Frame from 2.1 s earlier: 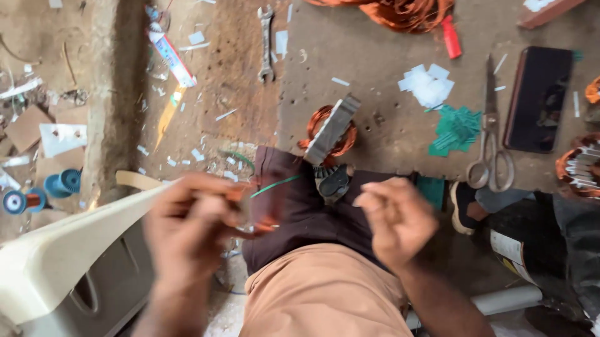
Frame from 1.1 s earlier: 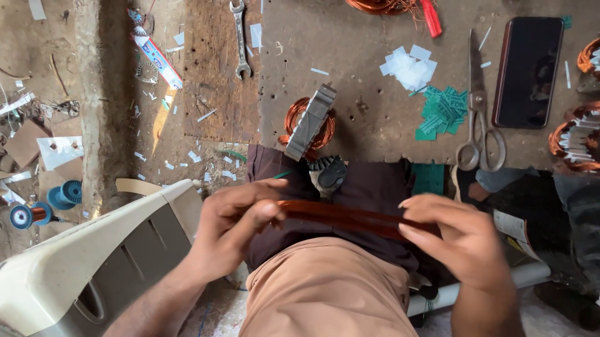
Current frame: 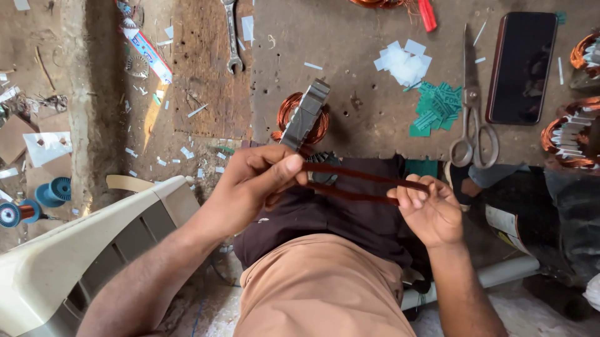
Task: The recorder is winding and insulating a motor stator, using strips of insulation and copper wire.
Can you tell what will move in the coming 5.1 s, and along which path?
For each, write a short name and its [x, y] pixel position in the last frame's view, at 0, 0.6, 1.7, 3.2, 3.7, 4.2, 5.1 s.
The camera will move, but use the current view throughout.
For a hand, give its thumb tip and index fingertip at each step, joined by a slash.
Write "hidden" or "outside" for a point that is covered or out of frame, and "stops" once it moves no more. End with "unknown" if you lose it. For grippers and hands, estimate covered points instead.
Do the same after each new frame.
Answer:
long loop coil of copper wire: [361, 185] [349, 178] [432, 201] [319, 131] [322, 132] [323, 133] [333, 134]
left hand: [294, 159]/[299, 184] [295, 151]/[310, 173] [242, 79]/[255, 79] [282, 109]/[279, 110] [281, 101]/[288, 93] [288, 102]/[295, 94] [262, 88]/[258, 84]
right hand: [435, 190]/[419, 194] [322, 204]/[326, 189] [409, 205]/[415, 199] [328, 130]/[335, 117] [335, 122]/[333, 113] [340, 122]/[334, 113] [403, 128]/[410, 116]

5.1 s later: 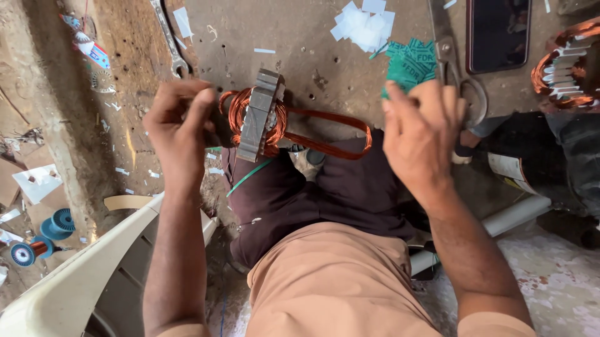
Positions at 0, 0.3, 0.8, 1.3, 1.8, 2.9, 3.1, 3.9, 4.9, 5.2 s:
small green insulation paper piece: hidden hidden [396, 146] [376, 149] [346, 198] hidden hidden hidden hidden hidden
small green insulation paper piece: [387, 92] [371, 111] [372, 106] [372, 106] [372, 106] [372, 106] [372, 106] [381, 123] [322, 195] [313, 145]
left hand: [212, 94]/[208, 89] [170, 136]/[156, 128] [219, 241]/[207, 235] [339, 203]/[335, 189] [336, 208]/[335, 189] [243, 103]/[245, 89] [243, 104]/[244, 88] [237, 99]/[241, 87] [309, 207]/[303, 192] [212, 143]/[208, 142]
right hand: [383, 105]/[388, 90] [372, 129]/[367, 120] [386, 125]/[388, 110] [392, 153]/[395, 145] [347, 202]/[355, 186] [298, 118]/[300, 106] [299, 117]/[297, 106] [379, 135]/[384, 118] [320, 198]/[325, 181] [315, 159]/[319, 146]

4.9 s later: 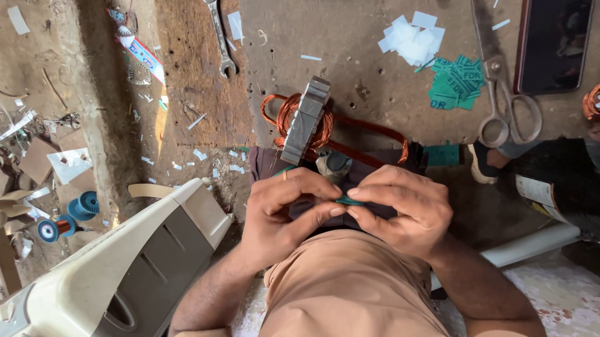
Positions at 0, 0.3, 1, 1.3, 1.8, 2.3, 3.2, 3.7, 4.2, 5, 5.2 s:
grey motor stator with copper windings: [306, 120] [306, 120] [303, 116] [304, 116] [302, 116] [304, 119] [323, 117] stops
long loop coil of copper wire: [339, 134] [339, 134] [337, 116] [338, 118] [336, 127] [343, 137] [360, 146] [399, 161] [352, 158] [354, 137] [375, 115]
small green insulation paper piece: [350, 200] [343, 150] hidden hidden hidden hidden hidden hidden hidden hidden hidden
left hand: [337, 212]/[334, 197] [248, 141]/[244, 139] [272, 129]/[280, 115] [276, 130]/[283, 116] [269, 128]/[276, 114] [269, 101]/[272, 88] [274, 35]/[274, 37] [478, 152]/[467, 136] [477, 121]/[446, 114] [427, 59]/[422, 52] [421, 67]/[411, 57]
right hand: [348, 203]/[356, 187] [345, 164]/[352, 151] [323, 141]/[332, 131] [324, 141]/[330, 136] [365, 155]/[364, 146] [397, 160]/[391, 158] [440, 176]/[444, 169] [472, 166]/[480, 156] [386, 182]/[360, 165] [379, 117]/[370, 123] [394, 120]/[382, 101]

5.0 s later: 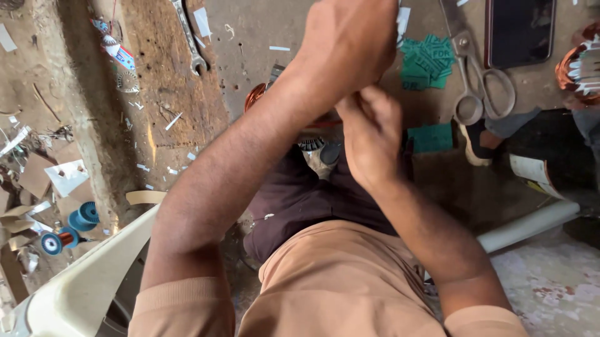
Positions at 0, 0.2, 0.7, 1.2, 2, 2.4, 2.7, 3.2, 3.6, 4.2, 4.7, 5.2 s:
grey motor stator with copper windings: [265, 89] [265, 89] [265, 89] [269, 107] [272, 104] [272, 103] [270, 104] [276, 106] [274, 105] [270, 104] [262, 105] [261, 107]
long loop coil of copper wire: [323, 122] [340, 98] [321, 106] [310, 101] [309, 101] [309, 99] [305, 97] [300, 98] [302, 96] [297, 97] [291, 97] [291, 101]
left hand: [387, 37]/[381, 31] [384, 46]/[373, 37] [310, 5]/[304, 2] [263, 116]/[270, 103] [263, 117]/[269, 111] [265, 117]/[267, 110] [258, 113]/[252, 114] [263, 113]/[263, 102] [263, 112]/[271, 99] [259, 108]/[262, 95] [259, 107]/[262, 90] [255, 103]/[262, 94]
right hand: [344, 99]/[336, 106] [354, 99]/[340, 81] [303, 135]/[300, 123] [294, 144]/[299, 141] [294, 136]/[297, 129] [293, 134]/[297, 128] [293, 139]/[291, 126] [297, 137]/[292, 123] [295, 133]/[292, 119] [299, 136]/[295, 128] [298, 137]/[296, 134] [294, 149]/[286, 128]

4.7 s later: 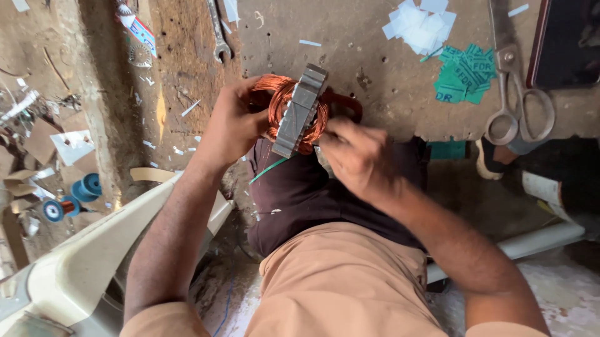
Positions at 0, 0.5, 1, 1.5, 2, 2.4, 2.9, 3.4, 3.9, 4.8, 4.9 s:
long loop coil of copper wire: [323, 100] [322, 104] [326, 104] [339, 132] [327, 131] [333, 134] [326, 131] [328, 131] [327, 127] [336, 136] [333, 135]
left hand: [288, 106]/[292, 89] [284, 102]/[292, 92] [283, 109]/[284, 93] [271, 112]/[280, 102] [287, 111]/[302, 98] [281, 112]/[299, 95] [286, 106]/[296, 92] [285, 104]/[291, 92] [280, 101]/[288, 86] [268, 97]/[283, 92] [266, 103]/[280, 94]
right hand: [325, 142]/[324, 140] [319, 154]/[315, 133] [355, 144]/[349, 129] [373, 149]/[388, 143] [338, 124]/[334, 115] [354, 131]/[354, 122] [337, 122]/[327, 106] [333, 119]/[327, 102] [331, 116]/[328, 102] [365, 128]/[364, 120] [358, 129]/[360, 123]

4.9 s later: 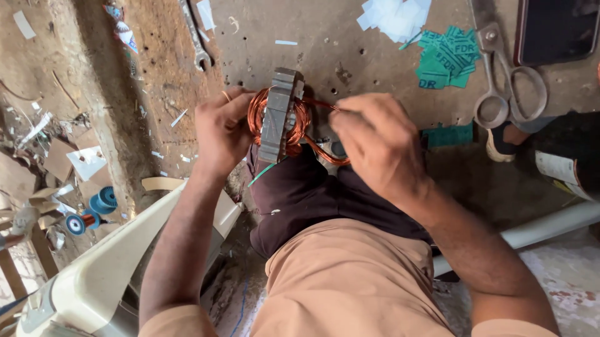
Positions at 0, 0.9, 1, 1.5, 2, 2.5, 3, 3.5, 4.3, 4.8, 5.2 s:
grey motor stator with copper windings: [278, 115] [280, 122] [281, 120] [281, 121] [260, 135] [263, 139] [281, 133] [281, 124] stops
long loop coil of copper wire: [317, 131] [325, 146] [328, 144] [331, 144] [318, 124] [313, 93] [313, 127] [317, 109] [317, 108] [313, 108] [311, 107]
left hand: [251, 107]/[263, 96] [283, 106]/[288, 74] [287, 104]/[297, 68] [302, 113]/[308, 81] [284, 115]/[271, 80] [276, 117]/[264, 82] [292, 122]/[305, 86] [297, 115]/[303, 75] [273, 121]/[281, 114] [280, 130]/[289, 129] [273, 126]/[286, 119]
right hand: [339, 122]/[338, 116] [368, 158]/[368, 141] [356, 168]/[351, 153] [373, 166]/[358, 159] [390, 161]/[377, 145] [353, 120]/[336, 85] [320, 170]/[311, 168] [308, 148]/[306, 138] [312, 144]/[315, 136] [311, 143]/[313, 141] [307, 139]/[312, 130]

